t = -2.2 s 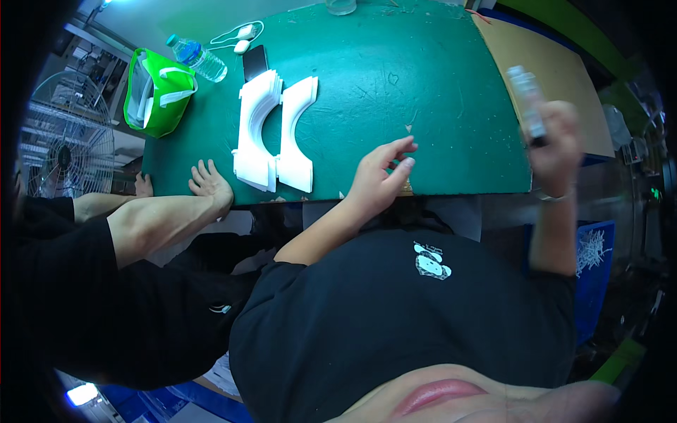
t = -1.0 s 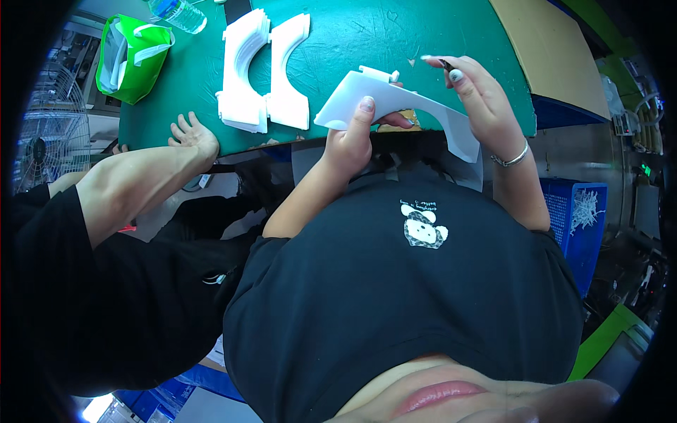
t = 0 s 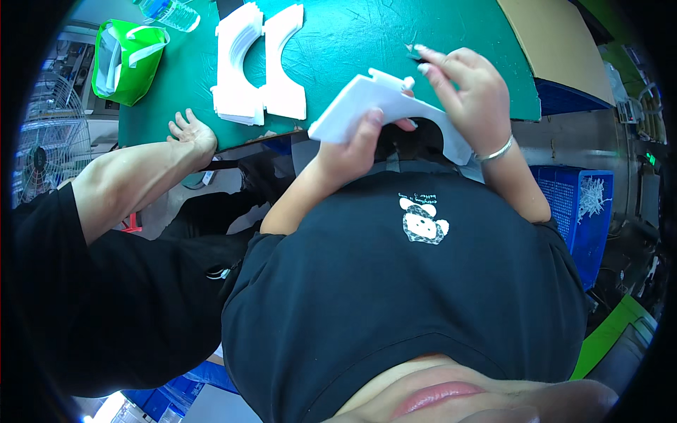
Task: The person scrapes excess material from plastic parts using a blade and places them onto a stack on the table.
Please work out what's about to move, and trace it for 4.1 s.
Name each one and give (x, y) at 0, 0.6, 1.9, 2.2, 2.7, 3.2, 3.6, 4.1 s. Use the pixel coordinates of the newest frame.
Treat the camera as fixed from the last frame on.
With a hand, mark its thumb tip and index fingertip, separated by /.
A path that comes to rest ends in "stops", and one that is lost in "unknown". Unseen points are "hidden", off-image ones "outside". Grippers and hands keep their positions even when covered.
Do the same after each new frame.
black scraping blade: (420, 60) (425, 87) (422, 82) (433, 90) (420, 90) (469, 75) (472, 70) (442, 83)
white arched plastic part: (413, 108) (413, 107) (414, 109) (412, 110) (412, 112) (395, 78) (387, 70) (371, 114)
left hand: (380, 110)/(402, 95) (376, 108)/(398, 89) (373, 112)/(396, 89) (369, 113)/(392, 88) (369, 110)/(391, 92) (333, 71)/(353, 56) (324, 77)/(348, 62) (365, 122)/(371, 108)
right hand: (433, 69)/(424, 52) (429, 94)/(413, 77) (434, 87)/(416, 86) (445, 91)/(422, 94) (434, 92)/(415, 92) (461, 80)/(446, 78) (458, 82)/(449, 75) (449, 91)/(436, 85)

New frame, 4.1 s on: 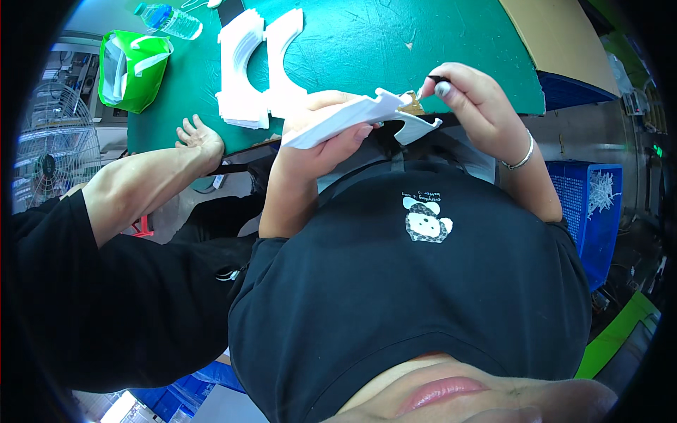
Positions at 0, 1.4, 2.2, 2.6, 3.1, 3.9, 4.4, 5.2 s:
black scraping blade: (439, 80) hidden (451, 70) (449, 37) (444, 39) (452, 51) (419, 63) (431, 52)
white arched plastic part: (370, 114) (380, 86) (361, 84) (354, 104) (356, 104) (341, 110) (353, 135) (344, 72)
left hand: (364, 122)/(370, 109) (343, 103)/(360, 81) (322, 70)/(374, 58) (345, 94)/(374, 56) (342, 102)/(371, 60) (359, 99)/(372, 61) (390, 107)/(400, 75) (338, 65)/(358, 68)
right hand: (446, 89)/(433, 83) (443, 94)/(455, 102) (432, 76)/(425, 66) (441, 43)/(432, 54) (441, 45)/(425, 60) (438, 55)/(437, 67) (408, 70)/(413, 78) (410, 56)/(433, 68)

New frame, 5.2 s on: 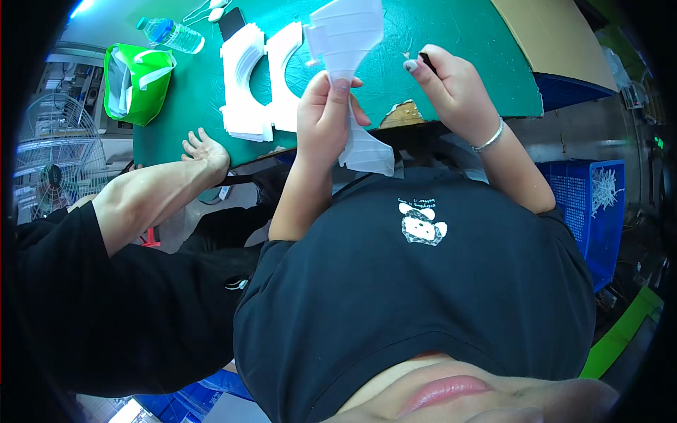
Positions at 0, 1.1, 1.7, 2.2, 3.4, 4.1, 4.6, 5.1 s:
black scraping blade: (426, 61) (492, 49) (488, 69) (481, 63) (435, 122) (395, 81) (406, 93) (412, 105)
white arched plastic part: (343, 85) (405, 70) (421, 92) (421, 86) (349, 67) (361, 68) (379, 67) (408, 48)
left hand: (337, 78)/(356, 80) (368, 91)/(380, 73) (373, 105)/(386, 85) (371, 104)/(383, 84) (296, 24)/outside (333, 27)/(343, 12) (364, 25)/(372, 5) (402, 44)/(413, 20)
right hand: (406, 67)/(429, 77) (477, 53)/(485, 64) (476, 79)/(486, 85) (472, 70)/(486, 82) (403, 89)/(402, 92) (373, 107)/(394, 89) (383, 122)/(407, 101) (392, 136)/(407, 120)

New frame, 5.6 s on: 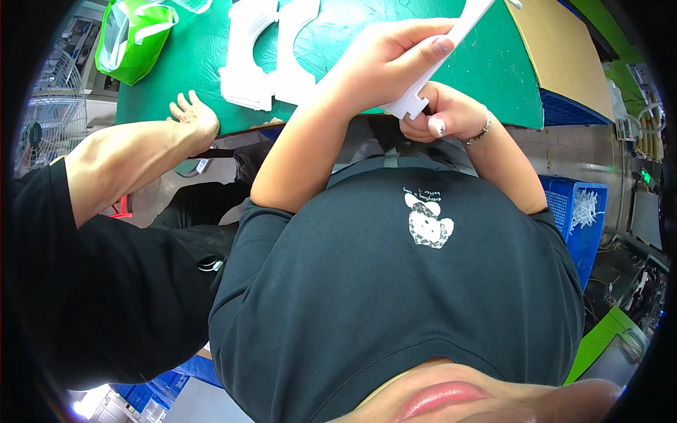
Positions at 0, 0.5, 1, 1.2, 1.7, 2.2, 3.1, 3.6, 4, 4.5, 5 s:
black scraping blade: (426, 107) (453, 79) (467, 77) (511, 59) (504, 80) (494, 72) stops
white arched plastic part: (455, 37) (389, 18) (364, 8) (408, 29) (400, 82) (291, 28) (293, 16) (290, 14) (287, 32) stops
left hand: (451, 44)/(459, 30) (386, 13)/(384, 4) (385, 22)/(386, 20) (395, 51)/(396, 56) (397, 97)/(395, 70) (297, 48)/(272, 26) (290, 32)/(281, 25) (291, 32)/(274, 19) (412, 156)/(441, 171) outside outside
right hand: (434, 126)/(435, 132) (427, 77)/(426, 70) (446, 69)/(442, 65) (492, 51)/(485, 48) (489, 65)/(484, 74) (488, 67)/(499, 79) stops

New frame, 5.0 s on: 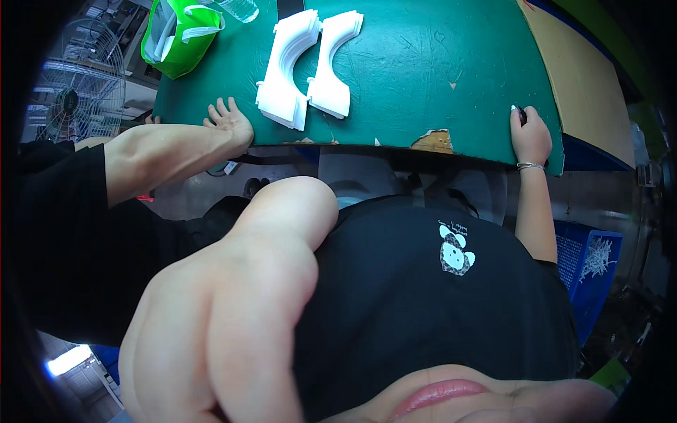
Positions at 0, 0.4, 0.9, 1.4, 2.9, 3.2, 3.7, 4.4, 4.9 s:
left hand: outside (283, 235)/(313, 260) (426, 122)/(432, 116) (412, 120)/(426, 109) (414, 121)/(427, 113) (414, 120)/(426, 112) (416, 120)/(428, 113) (411, 120)/(423, 113) (410, 120)/(424, 113)

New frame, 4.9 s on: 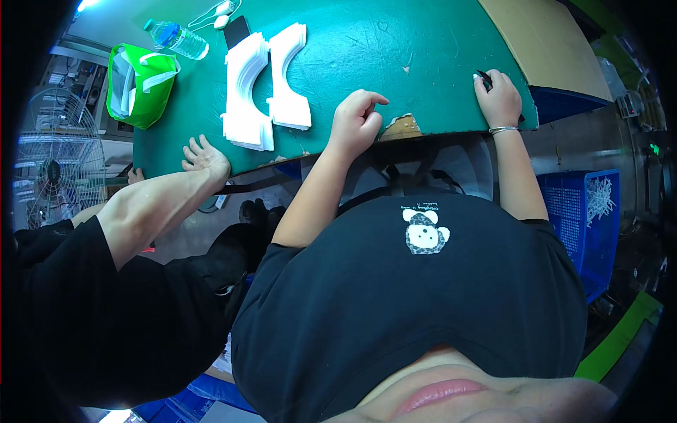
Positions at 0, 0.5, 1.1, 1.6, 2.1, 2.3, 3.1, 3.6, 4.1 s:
black scraping blade: (486, 80) (490, 83) (491, 82) (529, 61) hidden hidden hidden (421, 64) (411, 64)
white arched plastic part: hidden hidden hidden (582, 53) (582, 53) (581, 48) (314, 68) (380, 82) (390, 74)
left hand: (371, 114)/(383, 104) (375, 114)/(384, 106) (373, 115)/(385, 107) (370, 118)/(383, 109) (374, 119)/(386, 110) (374, 119)/(384, 110) (448, 97)/(433, 63) (403, 91)/(413, 83) (367, 92)/(391, 77)
right hand: (479, 77)/(488, 80) (483, 75)/(488, 80) (483, 75)/(488, 83) (529, 62)/(532, 60) (564, 61)/(566, 64) (568, 51)/(571, 56) (395, 67)/(377, 52) (416, 48)/(399, 56) (423, 68)/(408, 56)

